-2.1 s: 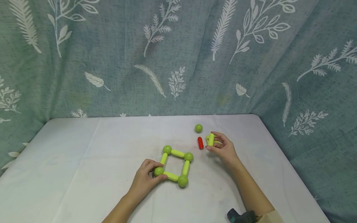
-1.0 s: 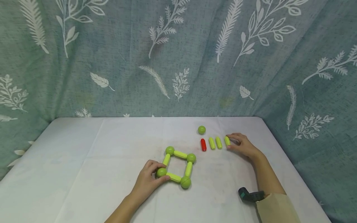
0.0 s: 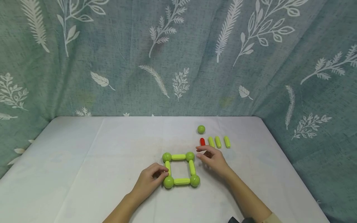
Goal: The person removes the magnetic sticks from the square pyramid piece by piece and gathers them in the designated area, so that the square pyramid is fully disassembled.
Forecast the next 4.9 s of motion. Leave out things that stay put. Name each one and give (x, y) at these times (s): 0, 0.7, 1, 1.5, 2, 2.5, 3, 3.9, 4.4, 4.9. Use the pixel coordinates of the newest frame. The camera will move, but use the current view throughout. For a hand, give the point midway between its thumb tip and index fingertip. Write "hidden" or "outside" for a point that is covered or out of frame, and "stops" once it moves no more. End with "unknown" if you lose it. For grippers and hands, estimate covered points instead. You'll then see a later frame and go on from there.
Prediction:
green magnetic ball: (190, 157) (186, 169) (186, 173) (185, 169) (190, 167) (198, 150) (212, 129) stops
lime green magnetic stick: (192, 167) (189, 184) (189, 189) (189, 187) (189, 185) (189, 185) (189, 185) (190, 184) (190, 181) (188, 177)
lime green magnetic stick: (178, 157) (174, 171) (173, 175) (173, 174) (172, 173) (172, 174) (172, 174) (173, 173) (173, 171) (171, 167)
green magnetic ball: (195, 180) (192, 197) (193, 202) (194, 200) (193, 200) (193, 200) (193, 200) (194, 198) (195, 195) (193, 190)
lime green magnetic stick: (182, 181) (178, 200) (179, 205) (179, 204) (179, 203) (179, 203) (179, 203) (180, 201) (181, 198) (179, 194)
green magnetic ball: (168, 182) (164, 201) (164, 208) (165, 208) (164, 207) (164, 207) (164, 206) (166, 205) (167, 203) (165, 197)
lime green magnetic stick: (168, 168) (163, 187) (163, 193) (163, 193) (162, 193) (162, 192) (162, 191) (163, 189) (164, 187) (162, 183)
green magnetic ball: (167, 157) (162, 172) (161, 178) (160, 177) (160, 176) (160, 176) (159, 176) (160, 175) (160, 174) (159, 170)
left hand: (162, 173) (163, 171) (165, 176) (165, 174) (164, 174) (163, 172) (158, 174) (158, 173) (157, 172) (156, 167)
right hand: (190, 151) (173, 171) (173, 175) (173, 172) (178, 168) (189, 150) (204, 129) (202, 127) (203, 128) (188, 162)

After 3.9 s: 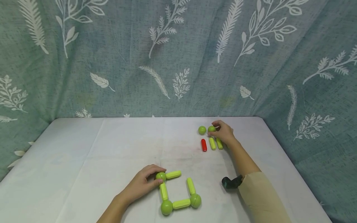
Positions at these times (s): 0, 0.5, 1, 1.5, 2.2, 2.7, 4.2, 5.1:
lime green magnetic stick: (191, 186) (192, 183) (190, 179) (190, 181) (196, 184) (201, 180) (206, 164) (207, 163)
lime green magnetic stick: (174, 175) (174, 173) (172, 169) stops
green magnetic ball: (195, 201) (196, 197) (194, 192) (193, 193) (194, 197) (194, 187) stops
lime green magnetic stick: (181, 204) (183, 201) (181, 196) (180, 196) (180, 198) (180, 191) stops
green magnetic ball: (167, 208) (168, 206) (166, 200) (166, 199) stops
lime green magnetic stick: (164, 191) (165, 190) (163, 185) (163, 184) stops
green magnetic ball: (161, 177) (161, 176) (160, 171) (161, 171) stops
left hand: (159, 175) (158, 174) (157, 169) (158, 177) (160, 180) (160, 177) (160, 177) (158, 167)
right hand: (203, 128) (204, 129) (189, 163) (183, 180) (188, 184) (190, 183) (196, 164) (197, 163)

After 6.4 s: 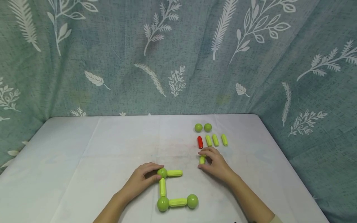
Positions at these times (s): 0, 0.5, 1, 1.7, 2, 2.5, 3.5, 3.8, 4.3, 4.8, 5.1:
lime green magnetic stick: (175, 173) (175, 173) (176, 176) (177, 177) (177, 178) (181, 169) (213, 157) (214, 159) (214, 161) (212, 158) (212, 158)
green magnetic ball: (192, 201) (192, 201) (193, 205) (195, 208) (195, 208) (195, 202) (198, 193) (198, 193) (198, 193) (197, 188) (197, 188)
lime green magnetic stick: (178, 203) (178, 203) (179, 206) (180, 209) (180, 210) (181, 204) (185, 198) (185, 198) (185, 198) (185, 193) (184, 193)
green magnetic ball: (163, 204) (163, 204) (164, 207) (165, 210) (165, 210) (166, 206) (171, 203) (171, 203) (171, 203) (171, 199) (170, 198)
right hand: (192, 160) (191, 158) (176, 171) (168, 178) (168, 178) (172, 168) (204, 153) (205, 156) (204, 162) (203, 157) (202, 157)

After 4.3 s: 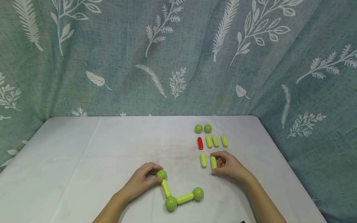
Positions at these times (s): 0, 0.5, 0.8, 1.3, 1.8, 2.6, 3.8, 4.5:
green magnetic ball: (197, 193) (197, 189) (197, 189) (197, 189) (195, 188) (193, 185) (218, 144) (219, 127)
lime green magnetic stick: (185, 198) (185, 194) (184, 194) (184, 194) (182, 191) (180, 187) stops
green magnetic ball: (171, 203) (171, 199) (170, 199) (170, 199) (169, 195) (166, 188) (169, 189) (169, 188)
lime green magnetic stick: (166, 188) (165, 185) (165, 184) (165, 184) (168, 180) (167, 171) stops
green magnetic ball: (161, 175) (161, 172) (161, 171) (161, 171) (165, 167) (167, 162) stops
left hand: (156, 175) (156, 172) (156, 171) (155, 171) (161, 179) (169, 189) stops
right hand: (204, 163) (203, 158) (202, 158) (191, 183) (182, 189) (181, 187) (208, 142) (211, 125)

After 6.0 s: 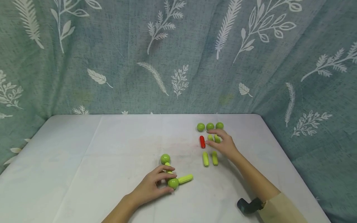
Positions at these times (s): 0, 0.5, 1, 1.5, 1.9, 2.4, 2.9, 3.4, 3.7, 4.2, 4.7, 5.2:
lime green magnetic stick: (185, 179) (185, 177) (186, 178) (186, 182) (200, 174) (217, 160) (225, 155) stops
green magnetic ball: (173, 183) (174, 182) (175, 182) (174, 182) (172, 179) (174, 180) (179, 176) (183, 172) (183, 172) (184, 172) (187, 177) (187, 179)
lime green magnetic stick: (168, 168) (169, 170) (169, 170) (168, 171) (167, 173) (167, 175) (167, 170) (170, 172) (170, 172) (171, 173) (173, 177) (173, 179)
green magnetic ball: (165, 159) (163, 160) (162, 160) (162, 160) (159, 159) (153, 164) (157, 166) (158, 171) (159, 171) (158, 173) (160, 179) (160, 181)
left hand: (168, 184) (168, 183) (168, 182) (168, 183) (167, 179) (162, 175) (157, 166) (159, 171) (159, 171) (160, 173) (163, 178) (163, 180)
right hand: (200, 137) (181, 168) (174, 180) (174, 184) (188, 170) (206, 154) (214, 153) (213, 156) (214, 156) (216, 153) (208, 152) (175, 179)

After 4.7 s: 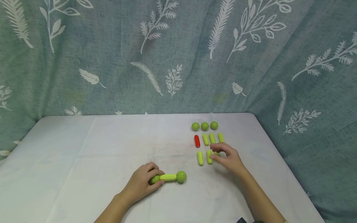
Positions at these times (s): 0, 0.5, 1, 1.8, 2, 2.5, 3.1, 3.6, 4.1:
green magnetic ball: (181, 177) (181, 178) (183, 177) (206, 149) (215, 140) (226, 126) stops
right hand: (203, 151) (170, 178) (172, 178) (197, 149) (205, 139) (219, 125) (217, 122) (220, 124) (223, 134)

